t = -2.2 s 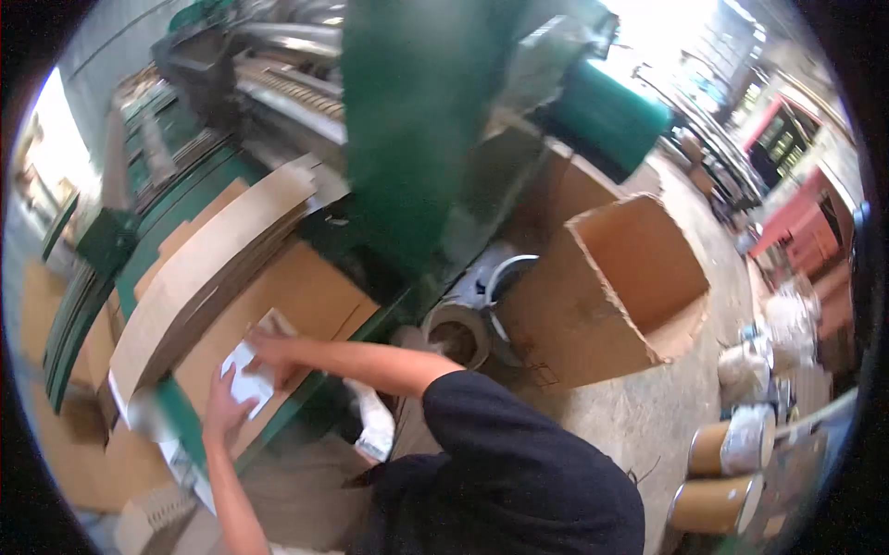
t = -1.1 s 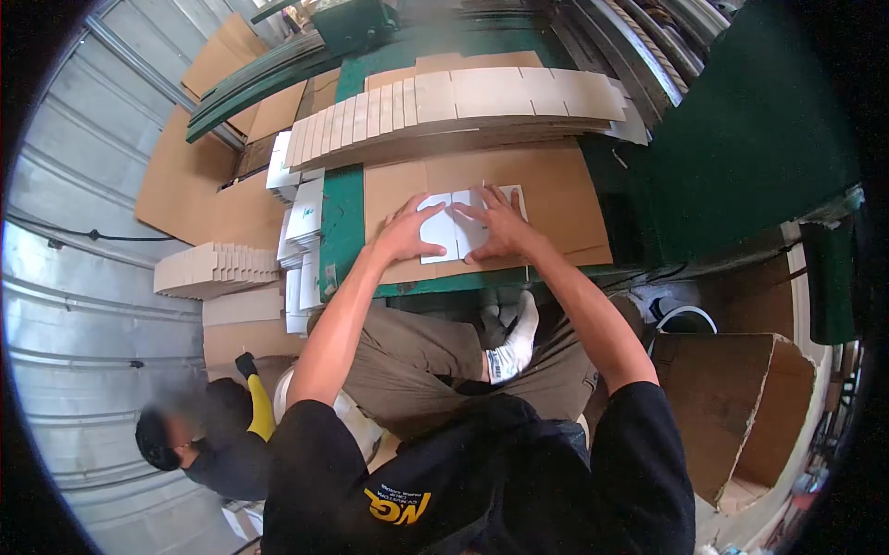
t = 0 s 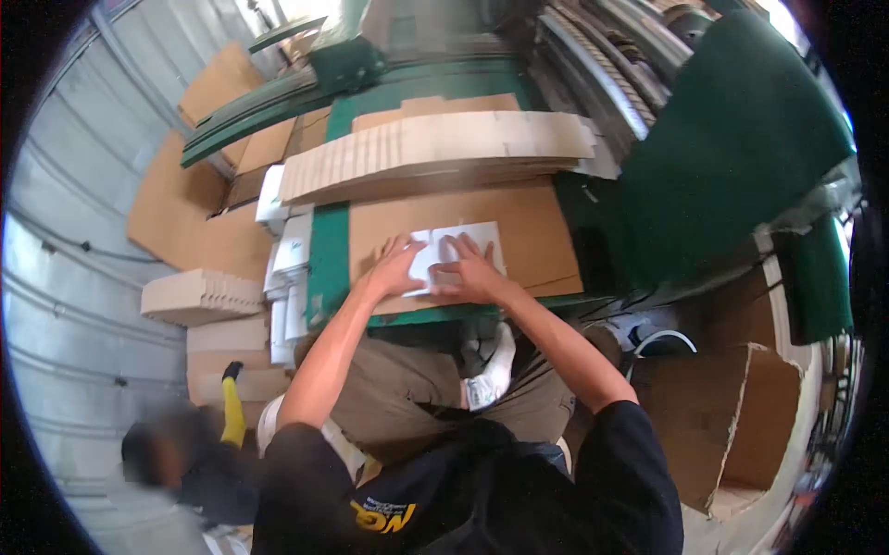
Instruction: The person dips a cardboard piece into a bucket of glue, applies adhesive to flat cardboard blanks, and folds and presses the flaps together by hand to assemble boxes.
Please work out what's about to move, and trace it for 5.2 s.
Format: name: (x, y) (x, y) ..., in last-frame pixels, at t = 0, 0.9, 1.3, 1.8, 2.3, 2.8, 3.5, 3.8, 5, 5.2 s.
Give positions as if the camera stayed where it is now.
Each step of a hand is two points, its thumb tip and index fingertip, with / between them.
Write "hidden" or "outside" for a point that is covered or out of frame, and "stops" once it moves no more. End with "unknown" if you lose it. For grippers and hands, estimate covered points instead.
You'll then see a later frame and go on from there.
brown and white cardboard box blank: (497, 135) (512, 138) (439, 246) (432, 257) (438, 258) (447, 256) stops
left hand: (423, 287)/(424, 245) (419, 289)/(416, 258) (421, 291)/(412, 270) (420, 295)/(412, 274) (404, 298)/(379, 268) (421, 299)/(421, 238) (423, 285)/(422, 243) (424, 284)/(421, 241) (421, 284)/(415, 251) (421, 284)/(415, 252)
right hand: (442, 299)/(436, 266) (617, 160)/(621, 149) (452, 294)/(450, 254) (455, 293)/(436, 247) (456, 297)/(439, 251) (454, 297)/(439, 251) (451, 296)/(437, 247) (451, 299)/(429, 256) (564, 153)/(592, 159) (571, 146)/(593, 146)

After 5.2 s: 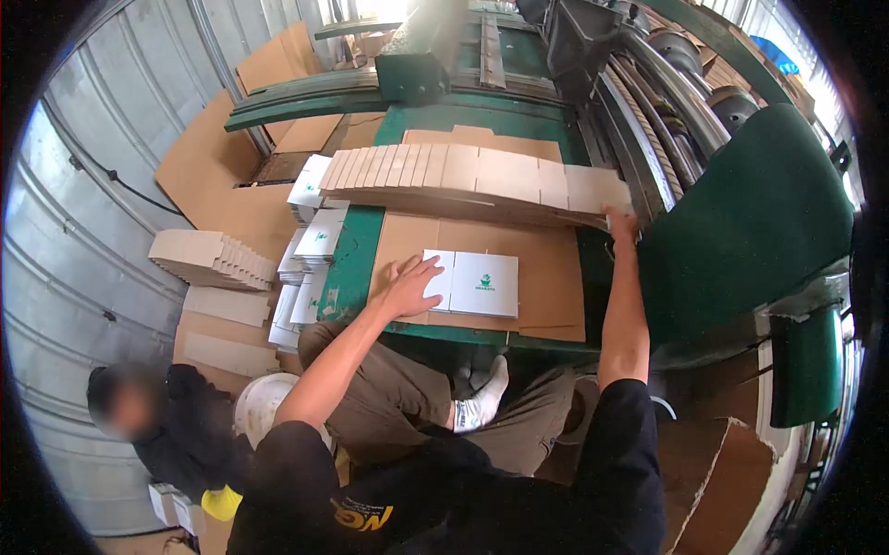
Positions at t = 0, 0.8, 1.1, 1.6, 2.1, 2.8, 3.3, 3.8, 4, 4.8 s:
brown and white cardboard box blank: (538, 180) (453, 275) (452, 277) (451, 278) (455, 279) (467, 281) stops
left hand: (439, 301)/(440, 270) (433, 302)/(432, 290) (432, 307)/(431, 290) (435, 301)/(434, 285) (414, 304)/(398, 280) (430, 314)/(448, 258) (428, 316)/(451, 261) (431, 315)/(448, 263) (439, 306)/(447, 270) (440, 305)/(446, 270)
right hand: (602, 204)/(622, 208) (467, 314)/(468, 266) (466, 317)/(463, 268) stops

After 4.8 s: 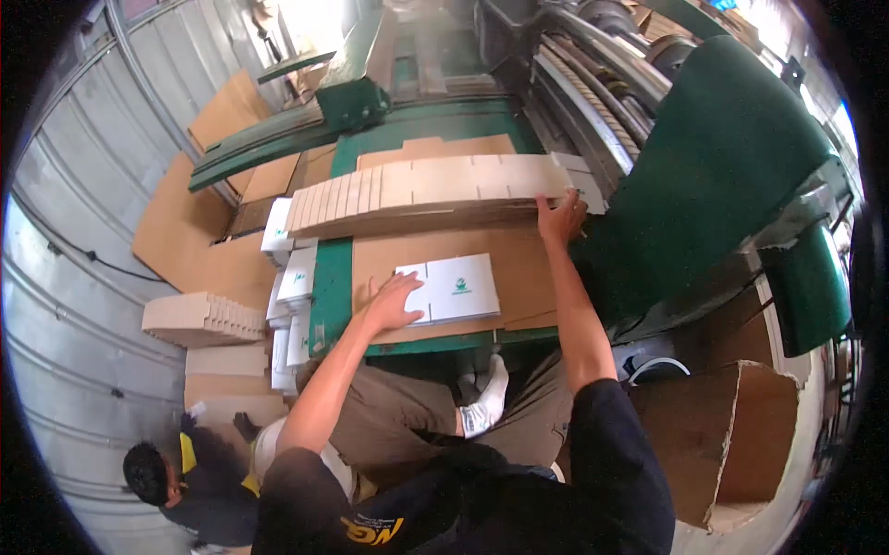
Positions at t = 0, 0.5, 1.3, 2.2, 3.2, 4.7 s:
brown and white cardboard box blank: (475, 179) (476, 177) (502, 178) (426, 290) (445, 289) (446, 288)
right hand: (537, 194)/(561, 187) (562, 186)/(583, 192) (572, 179)/(584, 176) (451, 326)/(431, 275) (448, 328)/(433, 278) (513, 198)/(541, 189)

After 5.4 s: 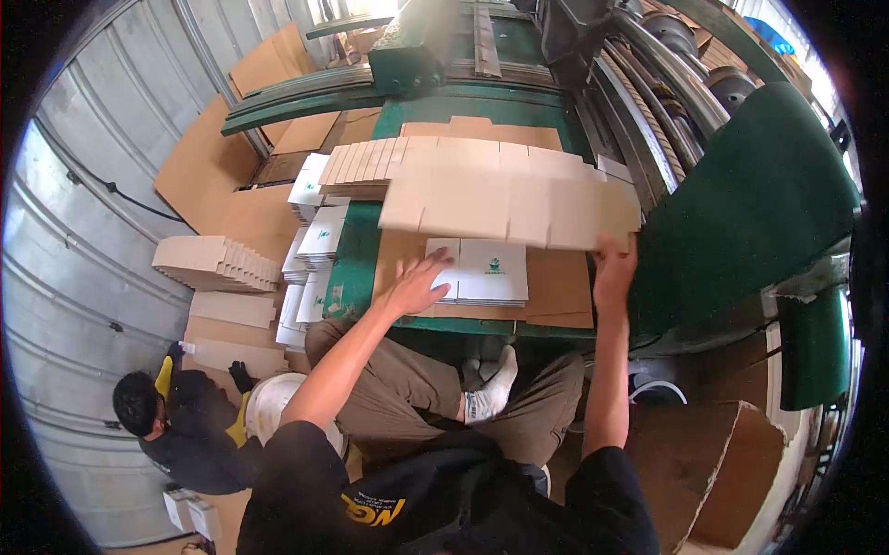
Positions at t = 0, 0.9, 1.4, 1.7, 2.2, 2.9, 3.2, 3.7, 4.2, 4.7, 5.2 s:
brown and white cardboard box blank: (510, 198) (455, 265) (473, 265) (476, 267) (476, 268) (474, 271) (474, 275) (474, 275) hidden hidden hidden
brown and white cardboard box blank: hidden (498, 165) (498, 165) (498, 165) (498, 165) (498, 165) (499, 165) (490, 230) (460, 255) (464, 265) (477, 267)
left hand: (446, 289)/(447, 263) (438, 301)/(437, 281) (440, 298)/(442, 240) (438, 302)/(448, 246) (436, 306)/(448, 248) (446, 284)/(451, 255) (447, 287)/(449, 255) (447, 288)/(448, 262) (447, 293)/(447, 276) (426, 290)/(419, 257) (442, 299)/(456, 240)
right hand: (606, 235)/(618, 221) (472, 307)/(467, 255) (472, 307)/(468, 255) (472, 306)/(467, 256) (468, 309)/(458, 252) (474, 266)/(485, 244) (567, 195)/(597, 204) (582, 239)/(591, 226) (480, 300)/(477, 256) (476, 307)/(470, 254) (475, 307)/(471, 254)

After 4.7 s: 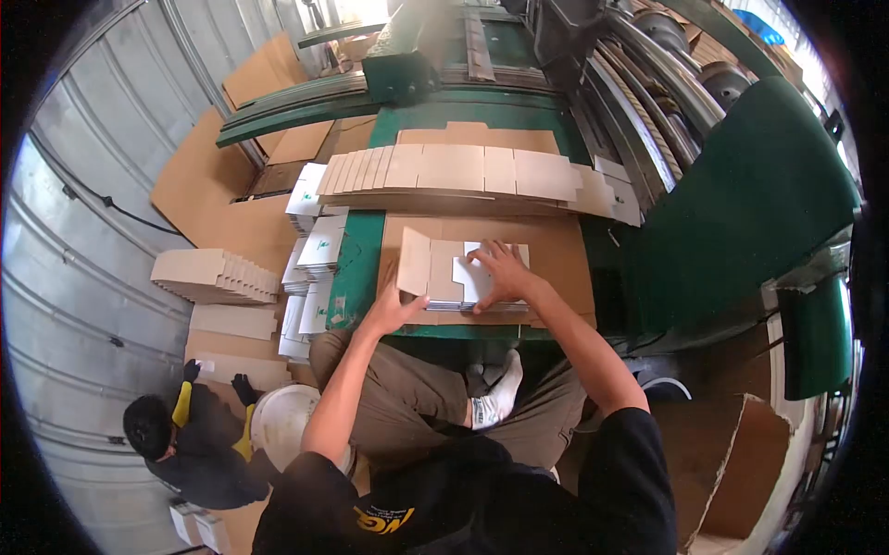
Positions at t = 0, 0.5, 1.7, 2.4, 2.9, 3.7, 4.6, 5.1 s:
brown and white cardboard box blank: (482, 168) (482, 168) (482, 168) (482, 168) (482, 168) (482, 168) (483, 168) (495, 197)
left hand: (430, 298)/(421, 266) (446, 307)/(458, 247) (454, 295)/(457, 250) (452, 294)/(458, 254) (452, 294)/(458, 257) (451, 292)/(455, 253) (451, 290)/(456, 254) (452, 290)/(453, 266)
right hand: (480, 313)/(472, 260) (479, 313)/(473, 260) (474, 312)/(460, 282) (471, 310)/(462, 281) (474, 309)/(472, 251) (472, 309)/(471, 251) (554, 191)/(585, 194) (591, 232)/(594, 222)

